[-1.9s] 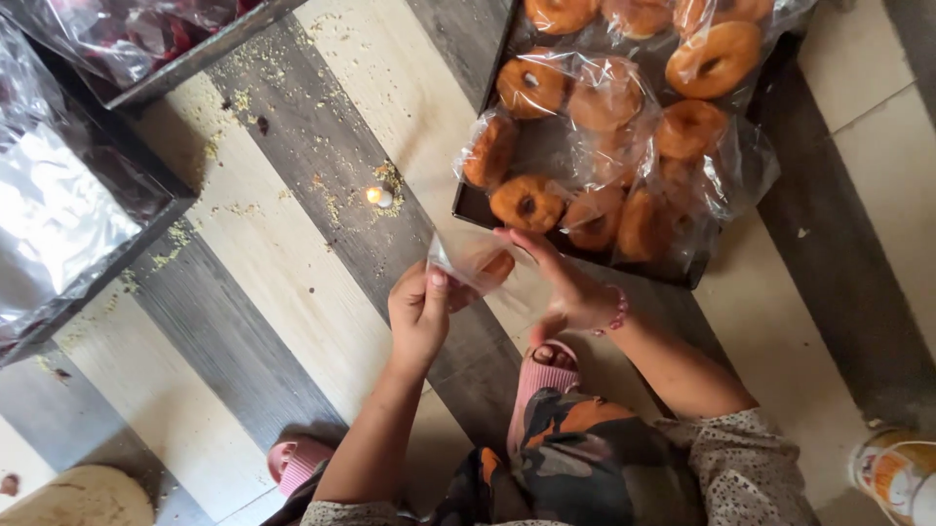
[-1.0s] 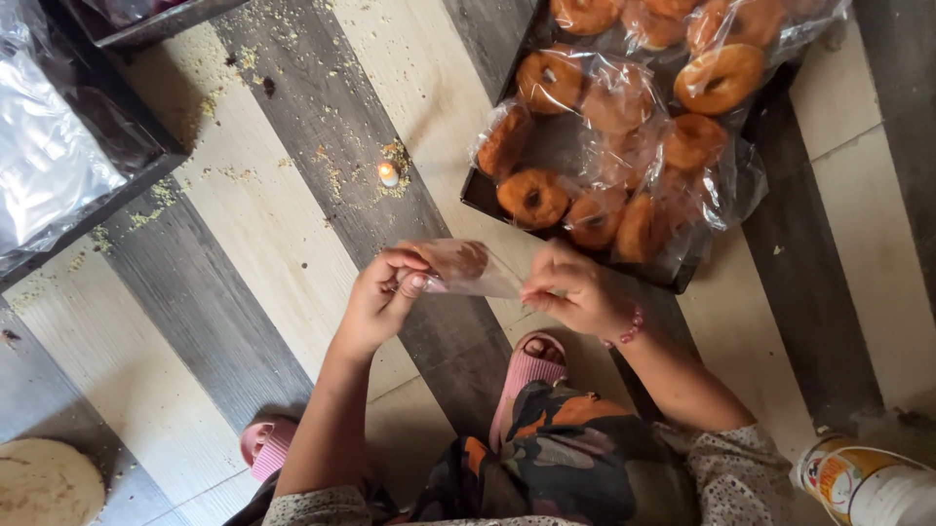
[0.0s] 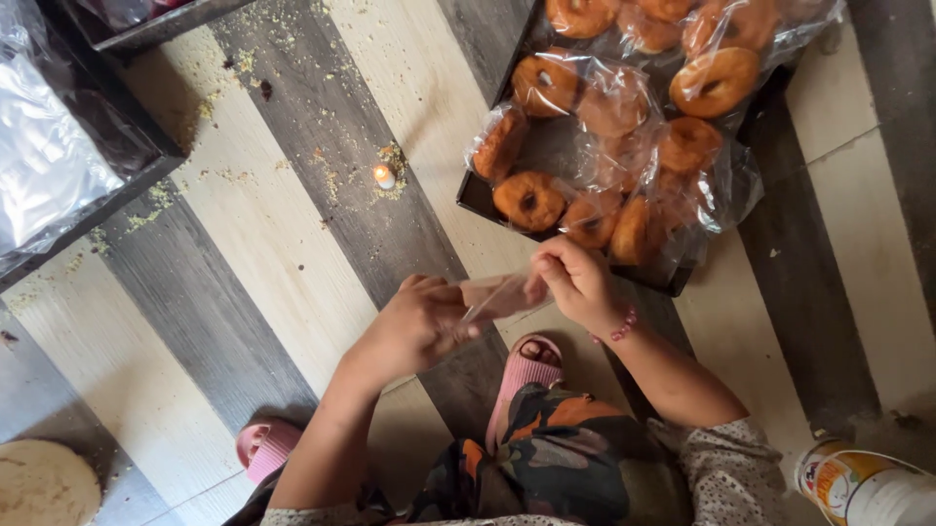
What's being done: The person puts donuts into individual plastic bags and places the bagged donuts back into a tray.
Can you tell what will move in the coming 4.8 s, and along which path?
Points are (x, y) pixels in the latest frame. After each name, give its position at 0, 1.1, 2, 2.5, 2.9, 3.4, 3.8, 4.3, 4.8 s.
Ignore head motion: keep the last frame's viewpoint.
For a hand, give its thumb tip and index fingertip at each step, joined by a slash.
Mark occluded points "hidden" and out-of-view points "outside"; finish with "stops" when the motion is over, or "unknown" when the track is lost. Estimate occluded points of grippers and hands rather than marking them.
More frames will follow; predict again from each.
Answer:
donut in clear plastic bag: (494, 297) (455, 336) (415, 270) (413, 239) (418, 235) (420, 234) (418, 233) (419, 264) (433, 270)
left hand: (478, 334)/(476, 320) (464, 296)/(468, 299) (393, 252)/(403, 261) (382, 216)/(396, 223) (389, 208)/(404, 218) (391, 208)/(405, 217) (390, 207)/(403, 215) (401, 266)/(413, 263) (435, 297)/(436, 295)
right hand: (539, 263)/(534, 269) (462, 357)/(467, 336) (407, 190)/(416, 165) (409, 196)/(407, 202) (421, 189)/(421, 202) (419, 186)/(419, 197) (419, 185)/(420, 197) (426, 251)/(427, 246) (461, 279)/(471, 255)

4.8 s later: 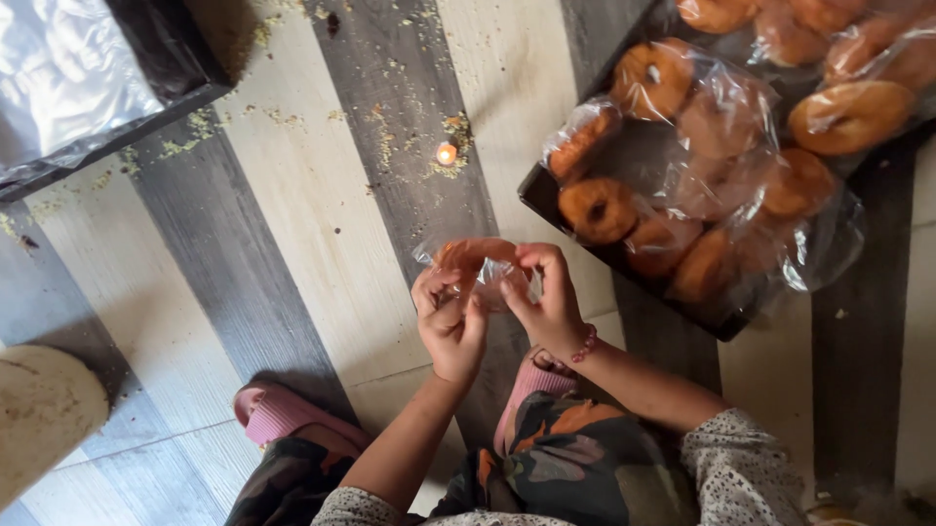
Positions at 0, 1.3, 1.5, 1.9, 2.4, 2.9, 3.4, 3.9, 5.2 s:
donut in clear plastic bag: (477, 267) (513, 254) (505, 251) (500, 251) (503, 248) (530, 236) (594, 174) (642, 174) (592, 193)
donut in clear plastic bag: (597, 209) (597, 209) (597, 209) (597, 209) (607, 207) (644, 219) (724, 269) (716, 258) (588, 293)
left hand: (474, 297)/(475, 295) (464, 253)/(480, 253) (458, 254)/(476, 249) (453, 256)/(471, 257) (451, 255)/(473, 272) (471, 241)/(484, 236) (564, 203)/(565, 191) (614, 177)/(619, 141) (562, 322)/(581, 313)
right hand: (505, 284)/(522, 261) (576, 213)/(592, 170) (581, 224)/(591, 170) (582, 202)/(574, 187) (624, 223)/(623, 220) (720, 253)/(721, 252) (814, 311)/(822, 304) (801, 310)/(812, 297) (634, 329)/(650, 324)

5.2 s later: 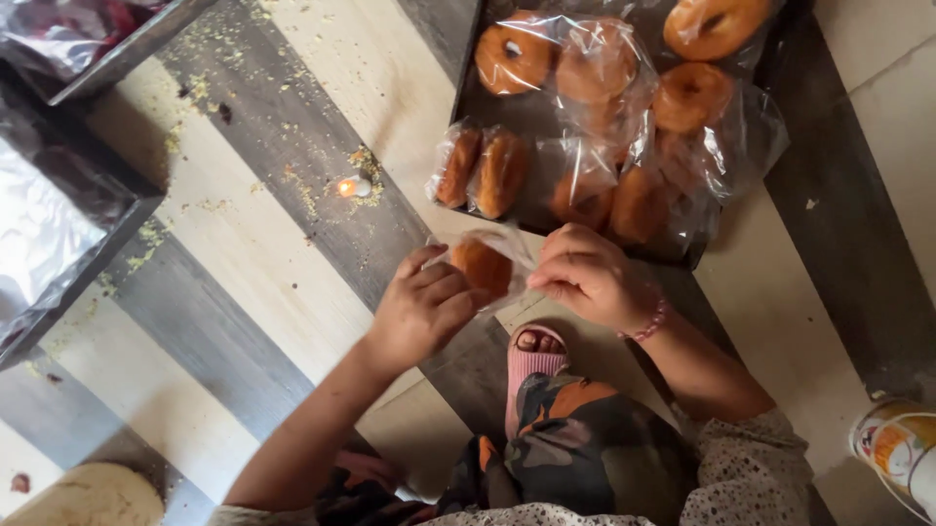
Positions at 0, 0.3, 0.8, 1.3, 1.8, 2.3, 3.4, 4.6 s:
donut in clear plastic bag: (481, 267) (458, 322) (489, 258) (449, 277) (469, 238) (372, 283) (375, 250) (387, 230)
left hand: (469, 302)/(481, 288) (450, 376)/(471, 367) (413, 322)/(417, 310) (414, 310)/(461, 290) (457, 268)/(481, 253) (415, 252)/(418, 247) (372, 237)/(384, 246) (377, 225)/(386, 226)
right hand: (532, 286)/(539, 277) (501, 337)/(489, 330) (488, 319)/(495, 308) (434, 257)/(428, 219) (488, 270)/(488, 259) (371, 270)/(358, 234) (387, 240)/(384, 233) (397, 212)/(412, 190)

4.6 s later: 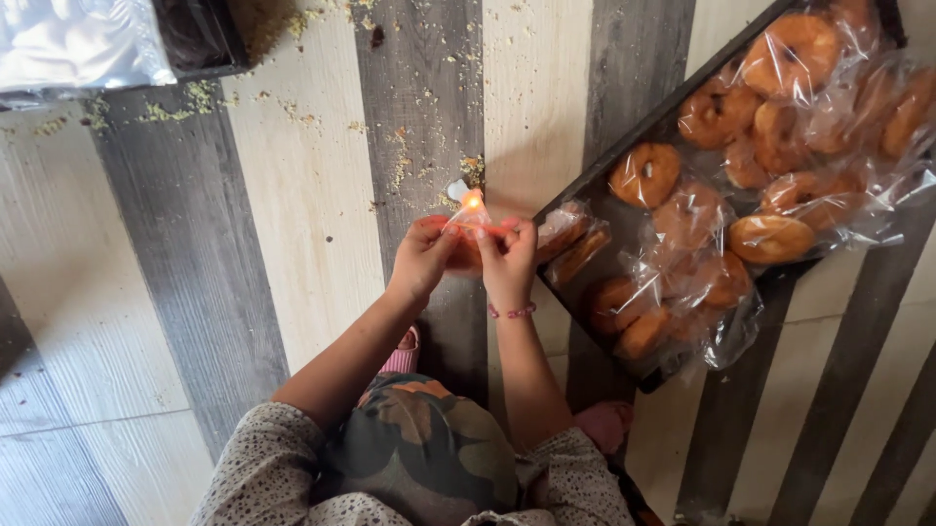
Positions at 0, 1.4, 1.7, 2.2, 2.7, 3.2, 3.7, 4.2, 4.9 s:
donut in clear plastic bag: (467, 245) (503, 313) (552, 326) (625, 294) (603, 270) (588, 274) (595, 277) stops
donut in clear plastic bag: (614, 304) (614, 304) (614, 304) (614, 304) (614, 304) (654, 324) (665, 343) (570, 365) (537, 332)
left hand: (450, 229)/(451, 231) (461, 292)/(467, 294) (512, 326)/(515, 287) (612, 332)/(627, 271) (608, 277)/(617, 227) (610, 276)/(593, 247) (648, 406)/(675, 379) (572, 436)/(567, 425) (488, 372)/(508, 318)
right hand: (479, 231)/(503, 222) (508, 334)/(538, 302) (556, 338)/(576, 310) (656, 361)/(679, 340) (621, 283)/(646, 253) (665, 368)/(669, 364) (653, 395)/(667, 396) (611, 398)/(619, 399) (547, 371)/(554, 365)

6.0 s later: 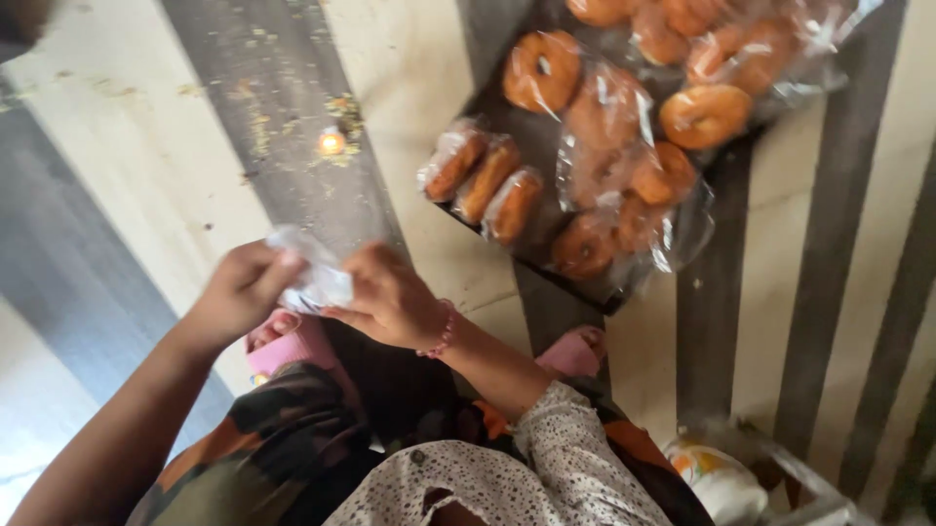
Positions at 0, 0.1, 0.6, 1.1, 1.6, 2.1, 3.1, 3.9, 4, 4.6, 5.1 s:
donut in clear plastic bag: (312, 281) (325, 292) (364, 259) (351, 235) (354, 223) (352, 222) (326, 229) (557, 261) (572, 243) (550, 224) (550, 223)
donut in clear plastic bag: (585, 245) (585, 245) (585, 245) (585, 245) (585, 245) (585, 245) (585, 245) (585, 245) (585, 245) (585, 245) (616, 243)
left hand: (290, 270)/(297, 284) (338, 276)/(333, 266) (359, 233)/(360, 229) (334, 189)/(348, 202) (338, 169)/(355, 187) (335, 170)/(352, 189) (338, 260)/(332, 268) (519, 255)/(515, 263) (534, 243)/(531, 245) (509, 246)/(504, 230) (498, 254)/(477, 247)
right hand: (320, 315)/(326, 293) (319, 322)/(340, 304) (353, 219)/(351, 214) (363, 190)/(361, 190) (370, 163)/(368, 173) (369, 162)/(369, 171) (344, 236)/(363, 199) (659, 260)/(665, 249) (630, 263)/(638, 251) (597, 222)/(613, 182) (654, 294)/(658, 291)

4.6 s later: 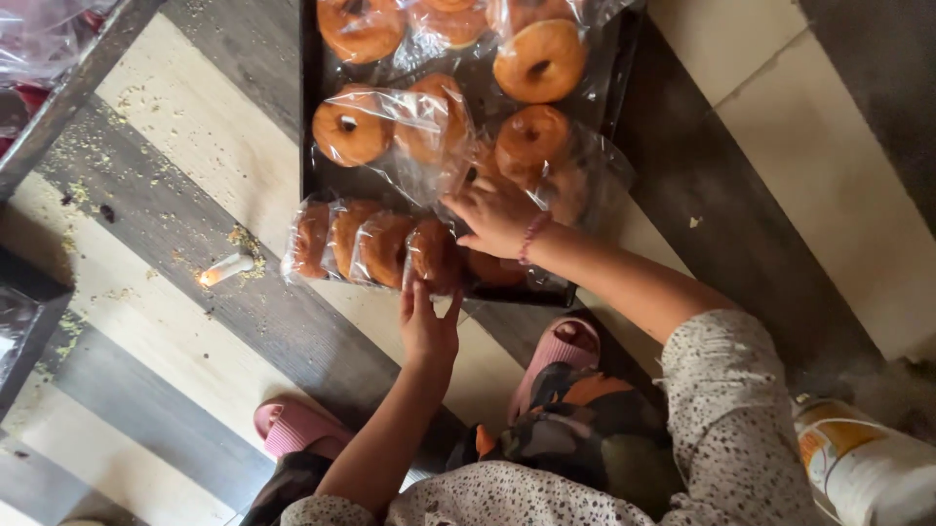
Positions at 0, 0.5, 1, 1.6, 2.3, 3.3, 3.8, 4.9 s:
donut in clear plastic bag: (497, 264) (488, 249) (482, 328) (465, 310) (381, 375) (246, 359) (253, 365) (287, 371)
left hand: (415, 287)/(415, 270) (413, 297)/(396, 297) (470, 364)/(468, 352) (443, 375)/(445, 350) (322, 444)/(342, 408) (204, 454)/(218, 427) (218, 420)/(224, 402) (242, 370)/(260, 367)
right hand: (457, 239)/(447, 196) (516, 296)/(523, 290) (497, 366)/(491, 333) (513, 355)/(513, 342) (430, 398)/(439, 381) (257, 368)/(270, 349) (263, 397)/(253, 387) (245, 355)/(255, 338)

